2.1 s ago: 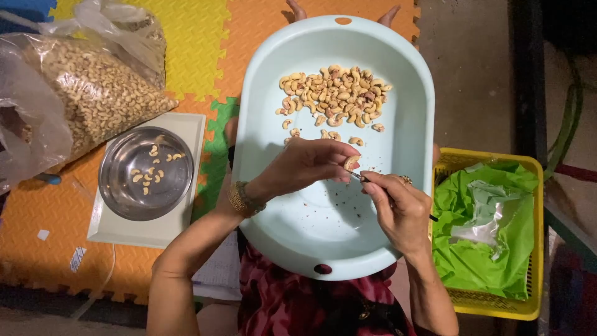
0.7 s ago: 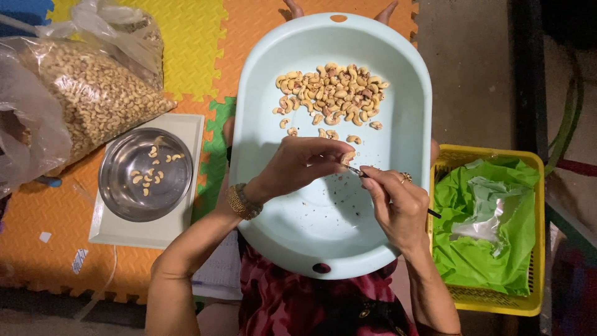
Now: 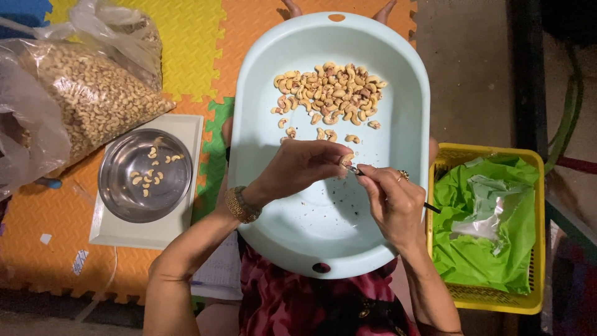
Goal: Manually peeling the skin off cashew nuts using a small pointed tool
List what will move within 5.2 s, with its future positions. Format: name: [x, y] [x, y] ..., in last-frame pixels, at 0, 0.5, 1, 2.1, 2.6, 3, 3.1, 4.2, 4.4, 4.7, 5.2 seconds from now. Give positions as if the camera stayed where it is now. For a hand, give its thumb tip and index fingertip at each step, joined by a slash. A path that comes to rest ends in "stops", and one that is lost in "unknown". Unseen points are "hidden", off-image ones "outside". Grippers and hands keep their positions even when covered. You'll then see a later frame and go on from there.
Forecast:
small black-handled knife: [362, 174] [362, 172] [369, 174] [383, 168] [372, 173] [369, 173] stops
cashew nut: [346, 160] [346, 160] [351, 157] [358, 157] [356, 155] [354, 158] stops
left hand: [340, 173]/[348, 154] [340, 174]/[351, 155] [343, 169]/[355, 147] [350, 169]/[363, 149] [347, 167]/[359, 146] [348, 171]/[358, 150] [348, 171]/[358, 151] [345, 168]/[354, 149] [345, 171]/[354, 154] [345, 173]/[354, 155] [344, 170]/[356, 150]
right hand: [361, 176]/[361, 173] [364, 172]/[365, 170] [373, 177]/[368, 170] [386, 172]/[386, 163] [376, 175]/[372, 164] [373, 175]/[371, 168] [373, 176]/[370, 169] [371, 176]/[367, 172] [369, 174]/[367, 170] stops

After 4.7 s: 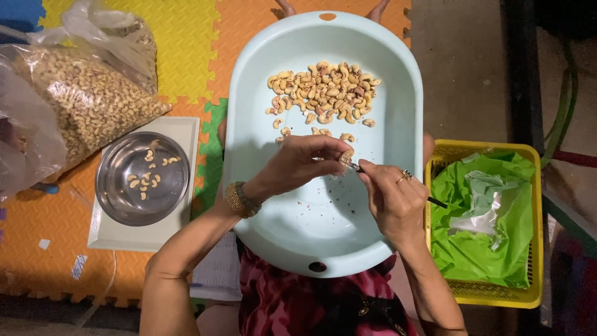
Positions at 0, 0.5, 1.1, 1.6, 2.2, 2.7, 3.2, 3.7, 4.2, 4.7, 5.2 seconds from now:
small black-handled knife: [362, 170] [361, 168] [363, 166] [365, 170] [364, 169] [364, 170] [364, 165] [361, 169] [370, 166] [363, 170] [377, 166]
right hand: [364, 171]/[364, 167] [363, 169]/[364, 166] [367, 166]/[366, 162] [370, 174]/[365, 166] [365, 169]/[365, 165] [368, 172]/[365, 166] [368, 167]/[368, 164] [364, 173]/[363, 168] [372, 167]/[371, 161] [364, 172]/[364, 170] [381, 167]/[381, 163]

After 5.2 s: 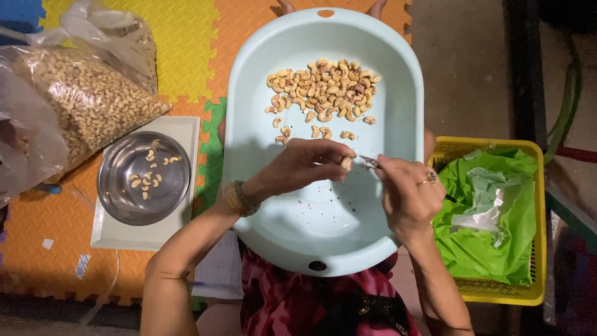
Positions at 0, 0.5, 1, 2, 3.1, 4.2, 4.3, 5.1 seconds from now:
small black-handled knife: [377, 164] [382, 162] [373, 167] [396, 169] [379, 161] [389, 172] [392, 172] [376, 175]
left hand: [340, 174]/[352, 155] [330, 151]/[349, 146] [338, 159]/[353, 143] [176, 113]/[166, 102] [359, 168]/[358, 161] [356, 186]/[369, 155] [358, 183]/[370, 152] [354, 176]/[364, 148]
right hand: [381, 165]/[380, 161] [387, 166]/[384, 155] [374, 171]/[374, 160] [400, 174]/[397, 166] [366, 164]/[369, 153] [368, 176]/[372, 166] [379, 179]/[377, 160] [378, 180]/[374, 167]

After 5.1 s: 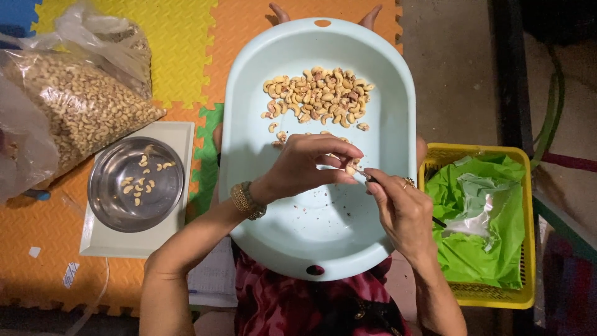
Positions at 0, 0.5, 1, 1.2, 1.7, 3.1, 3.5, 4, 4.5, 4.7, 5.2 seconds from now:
small black-handled knife: [371, 179] [368, 176] [369, 169] [369, 169] [361, 172] [344, 170] [304, 86] [298, 71] [443, 156] hidden hidden
cashew nut: [352, 166] [349, 164] [349, 159] [343, 151] [346, 159] [314, 107] [322, 123] [331, 142] [340, 159] [341, 158] [340, 153]
light blue plastic basin: [318, 150] [318, 150] [318, 150] [318, 150] [318, 150] [318, 150] [318, 150] [318, 150] [318, 150] [308, 139] [310, 137]
left hand: [349, 180]/[359, 153] [351, 177]/[355, 151] [348, 174]/[352, 151] [343, 170]/[344, 141] [350, 178]/[352, 149] [320, 116]/[315, 99] [314, 132]/[306, 130] [336, 164]/[332, 158] [342, 175]/[343, 148] [343, 174]/[345, 146] [340, 170]/[342, 144]
right hand: [373, 184]/[369, 172] [369, 179]/[366, 170] [370, 171]/[371, 161] [368, 172]/[369, 163] [362, 176]/[358, 166] [330, 167]/[330, 147] [265, 59]/[262, 54] [259, 49]/[259, 38] [442, 159]/[432, 153] [426, 171]/[412, 176] [420, 182]/[408, 182]

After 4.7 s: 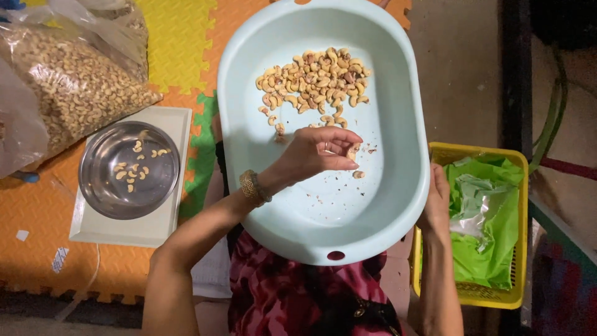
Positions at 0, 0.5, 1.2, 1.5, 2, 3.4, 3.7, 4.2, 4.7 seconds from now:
light blue plastic basin: [323, 131] [321, 130] [325, 136] [322, 133] [335, 148] stops
left hand: [354, 168]/[356, 140] [351, 164]/[353, 138] [351, 173]/[356, 145] [349, 164]/[353, 135] [349, 173]/[353, 143] [344, 173]/[346, 146] stops
right hand: [434, 167]/[419, 173] [428, 178]/[414, 178] [454, 152]/[440, 145] [416, 147]/[421, 149] [431, 191]/[435, 187] [364, 172]/[361, 163] [366, 168]/[364, 159] [367, 165]/[366, 157] [364, 167]/[361, 163]

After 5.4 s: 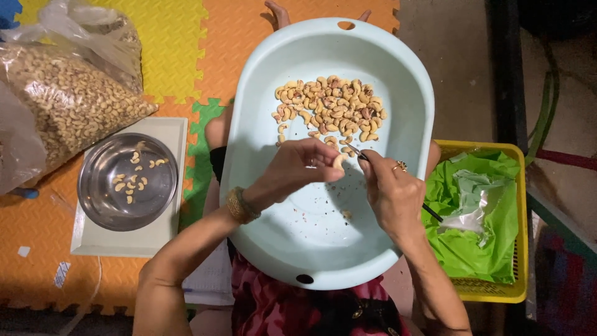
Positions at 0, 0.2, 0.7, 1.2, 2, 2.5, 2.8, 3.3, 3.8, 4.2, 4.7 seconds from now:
small black-handled knife: [365, 158] [363, 163] [354, 171] [352, 168] [360, 160] [353, 169] [352, 170] [350, 167] [354, 165] [351, 166] [360, 168]
left hand: [340, 177]/[340, 158] [337, 168]/[340, 144] [335, 172]/[340, 145] [335, 171]/[337, 148] [338, 174]/[337, 151] [335, 171]/[338, 144] [334, 172]/[340, 146] [333, 171]/[337, 147] [334, 174]/[337, 151] [335, 172]/[335, 147] [335, 174]/[340, 150]
right hand: [367, 161]/[364, 155] [363, 166]/[358, 162] [357, 175]/[350, 170] [354, 171]/[351, 165] [364, 162]/[363, 154] [356, 172]/[350, 165] [355, 173]/[349, 166] [355, 167]/[352, 160] [360, 165]/[358, 159] [356, 166]/[352, 161] [364, 171]/[362, 165]

